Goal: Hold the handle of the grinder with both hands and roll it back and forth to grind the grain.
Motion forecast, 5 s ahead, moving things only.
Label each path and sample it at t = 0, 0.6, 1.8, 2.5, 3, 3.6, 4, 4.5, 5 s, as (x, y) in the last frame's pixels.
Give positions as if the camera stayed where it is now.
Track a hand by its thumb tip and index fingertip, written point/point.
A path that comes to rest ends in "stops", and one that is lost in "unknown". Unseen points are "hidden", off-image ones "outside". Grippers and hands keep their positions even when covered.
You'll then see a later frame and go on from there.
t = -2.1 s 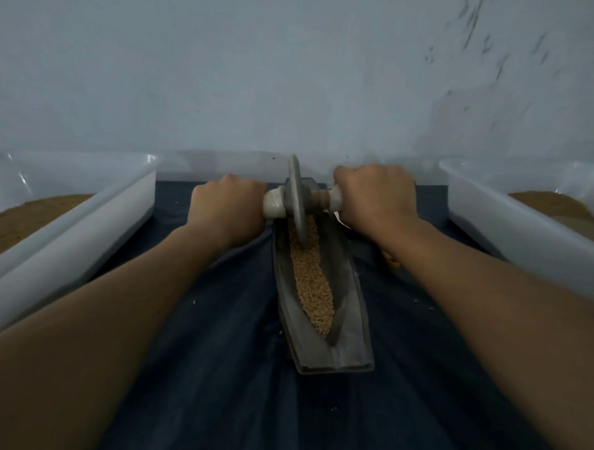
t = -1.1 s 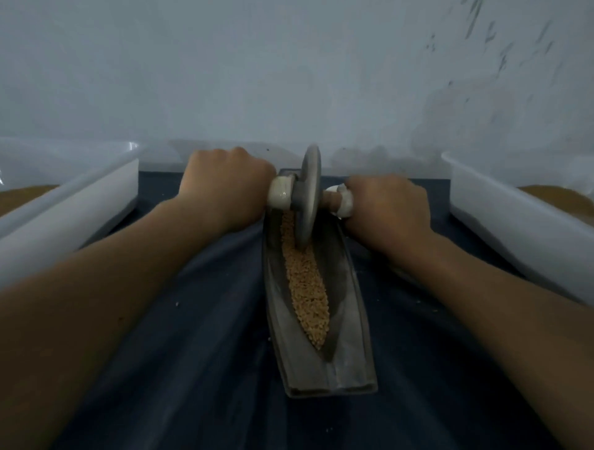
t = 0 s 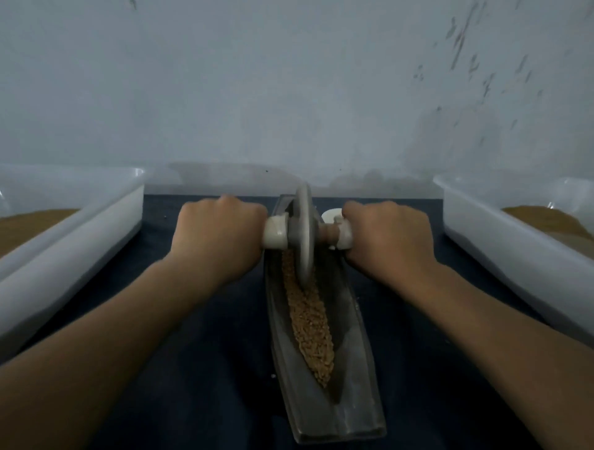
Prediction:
metal grinding wheel with handles: (304, 233) (313, 258) (314, 260) (303, 216) (321, 271) (300, 227) (321, 274) (302, 219) (320, 266)
left hand: (250, 229)/(248, 230) (248, 253)/(246, 251) (242, 256)/(244, 256) (249, 221)/(246, 222) (225, 285)/(226, 271) (253, 234)/(245, 230) (227, 289)/(222, 275) (257, 233)/(247, 226) (241, 269)/(242, 258)
right hand: (351, 242)/(359, 232) (366, 262)/(376, 257) (370, 269)/(380, 266) (343, 224)/(347, 219) (378, 275)/(390, 266) (351, 232)/(353, 223) (384, 273)/(401, 267) (349, 225)/(353, 218) (379, 273)/(385, 261)

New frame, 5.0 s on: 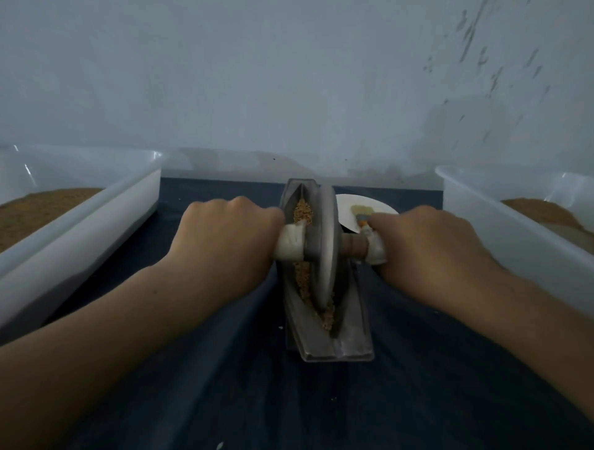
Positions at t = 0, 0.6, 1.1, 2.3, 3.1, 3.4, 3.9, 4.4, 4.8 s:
metal grinding wheel with handles: (325, 244) (313, 226) (314, 225) (314, 197) (313, 201) (317, 223) (317, 224) (313, 224) (318, 224)
left hand: (253, 245)/(255, 233) (262, 224)/(257, 221) (256, 222)/(252, 222) (261, 198)/(257, 192) (256, 201)/(254, 197) (258, 220)/(255, 215) (258, 218)/(257, 215) (257, 234)/(252, 226) (255, 223)/(253, 222)
right hand: (379, 253)/(384, 242) (360, 232)/(366, 224) (359, 227)/(366, 220) (356, 208)/(364, 209) (358, 211)/(364, 207) (362, 229)/(371, 224) (361, 227)/(369, 221) (365, 229)/(369, 221) (366, 231)/(376, 227)

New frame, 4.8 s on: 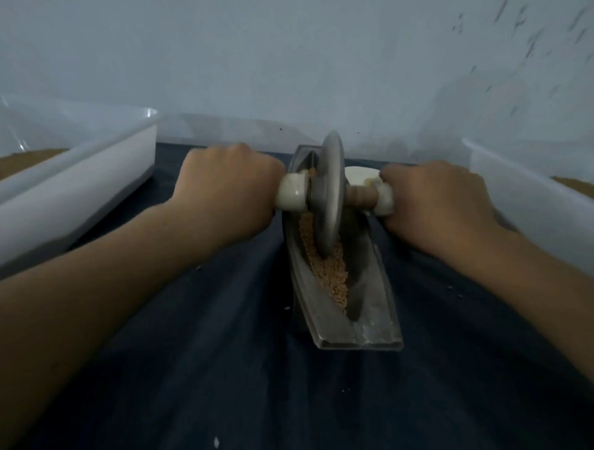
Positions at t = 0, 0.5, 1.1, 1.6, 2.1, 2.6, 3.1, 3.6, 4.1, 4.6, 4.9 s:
metal grinding wheel with handles: (331, 194) (333, 204) (329, 169) (343, 219) (322, 176) (331, 194) (328, 197) (327, 172) (341, 215) (311, 165) (335, 210)
left hand: (260, 190)/(258, 189) (257, 206)/(254, 198) (269, 159)/(268, 158) (242, 221)/(238, 206) (265, 174)/(260, 171) (253, 190)/(254, 188) (258, 200)/(252, 193) (259, 168)/(259, 171) (245, 225)/(235, 212) (251, 182)/(250, 173) (249, 211)/(237, 206)
right hand: (384, 204)/(397, 199) (395, 215)/(406, 208) (369, 184)/(378, 178) (418, 245)/(430, 219) (377, 187)/(387, 182) (388, 204)/(393, 195) (388, 208)/(396, 199) (370, 186)/(381, 183) (404, 224)/(429, 218) (377, 165)/(378, 165) (399, 224)/(414, 214)

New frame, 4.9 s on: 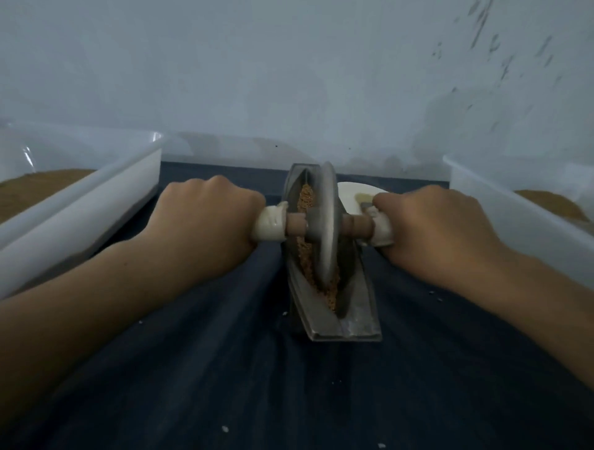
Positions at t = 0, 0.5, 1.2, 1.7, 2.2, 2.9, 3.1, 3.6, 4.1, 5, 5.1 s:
metal grinding wheel with handles: (326, 225) (321, 181) (318, 202) (328, 228) (319, 185) (321, 207) (316, 184) (337, 229) (321, 195) (315, 198) (323, 216)
left hand: (249, 226)/(238, 223) (267, 179)/(264, 174) (264, 194)/(261, 196) (253, 233)/(248, 221) (264, 184)/(260, 184) (270, 208)/(261, 206) (270, 188)/(265, 183) (261, 222)/(253, 219) (267, 192)/(263, 188) (267, 204)/(256, 203) (264, 218)/(251, 217)
right hand: (384, 237)/(396, 227) (358, 193)/(367, 193) (362, 208)/(373, 203) (381, 232)/(401, 231) (360, 195)/(369, 194) (367, 217)/(379, 213) (363, 195)/(368, 192) (382, 244)/(400, 233) (362, 204)/(378, 205) (367, 206)/(375, 202) (374, 223)/(389, 222)

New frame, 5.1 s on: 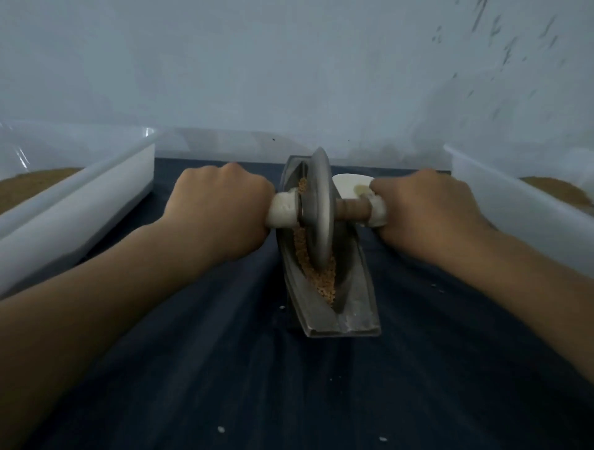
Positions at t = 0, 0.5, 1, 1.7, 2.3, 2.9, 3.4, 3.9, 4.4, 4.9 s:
metal grinding wheel with handles: (321, 209) (310, 180) (319, 214) (316, 209) (308, 177) (315, 190) (323, 220) (313, 175) (328, 222) (313, 181)
left hand: (260, 212)/(247, 211) (268, 184)/(260, 180) (260, 243)/(255, 223) (263, 216)/(253, 212) (264, 185)/(259, 181) (261, 197)/(252, 191) (250, 237)/(247, 219) (259, 176)/(255, 177) (255, 228)/(241, 224) (261, 183)/(257, 184)
right hand: (374, 215)/(389, 213) (365, 188)/(365, 184) (375, 245)/(378, 232) (377, 237)/(382, 224) (355, 191)/(361, 188) (358, 211)/(361, 206) (374, 228)/(384, 220) (357, 189)/(362, 183) (392, 228)/(405, 221) (351, 190)/(357, 184)

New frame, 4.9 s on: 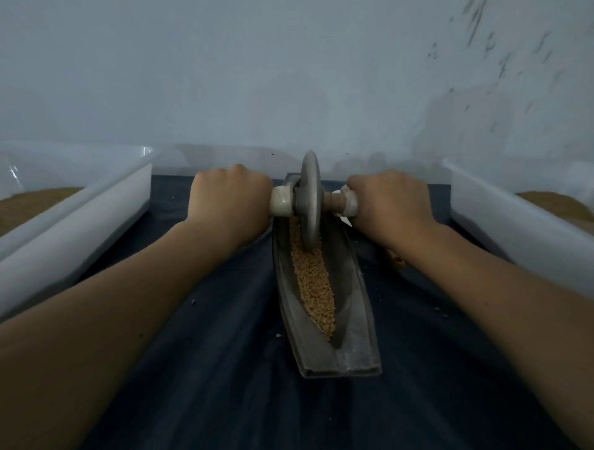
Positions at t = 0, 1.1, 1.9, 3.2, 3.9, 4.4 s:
metal grinding wheel with handles: (311, 200) (332, 251) (325, 242) (316, 199) (315, 220) (321, 240)
left hand: (258, 203)/(254, 205) (242, 261)/(245, 238) (242, 248)/(243, 238) (258, 193)/(259, 195) (258, 220)/(253, 220) (248, 249)/(245, 237)
right hand: (349, 208)/(355, 203) (376, 260)/(380, 240) (376, 253)/(386, 244) (347, 205)/(358, 208) (363, 226)/(372, 220) (380, 250)/(388, 241)

